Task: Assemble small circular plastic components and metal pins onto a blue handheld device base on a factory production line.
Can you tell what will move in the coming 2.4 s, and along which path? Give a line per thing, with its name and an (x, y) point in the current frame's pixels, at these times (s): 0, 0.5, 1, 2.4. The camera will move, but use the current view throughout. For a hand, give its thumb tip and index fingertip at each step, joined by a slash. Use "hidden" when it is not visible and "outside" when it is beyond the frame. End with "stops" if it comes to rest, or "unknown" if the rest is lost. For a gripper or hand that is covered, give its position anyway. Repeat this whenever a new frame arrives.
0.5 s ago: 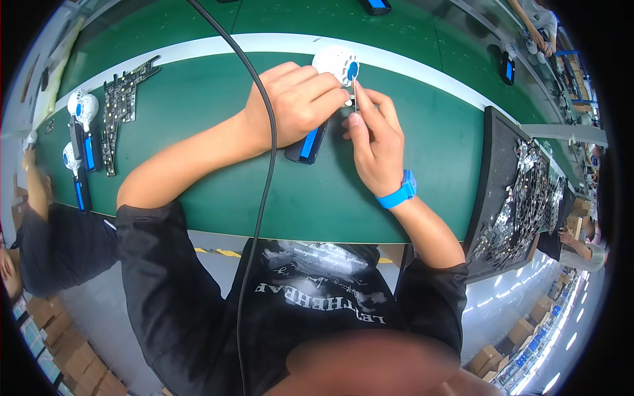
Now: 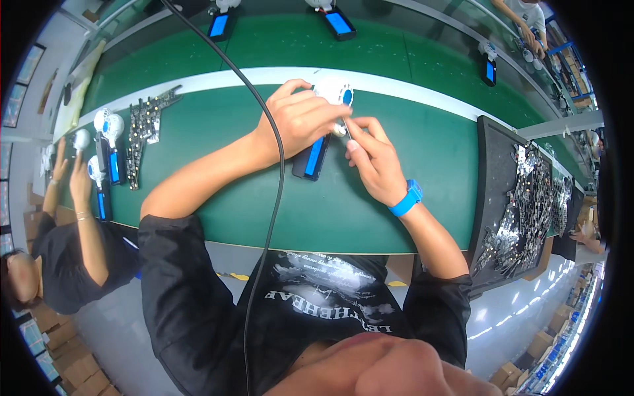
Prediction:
white handheld fan with black and blue handle: (323, 124) (303, 63) hidden hidden
white handheld fan with black and blue handle: (222, 17) (222, 17) (177, 24) (351, 112)
small thin circuit board: hidden hidden (514, 194) (372, 120)
left hand: (333, 124)/(337, 114) (305, 48)/(302, 39) (181, 23)/(176, 18) (339, 128)/(349, 116)
right hand: (353, 142)/(342, 118) (428, 178)/(428, 139) (515, 218)/(518, 195) (374, 119)/(364, 96)

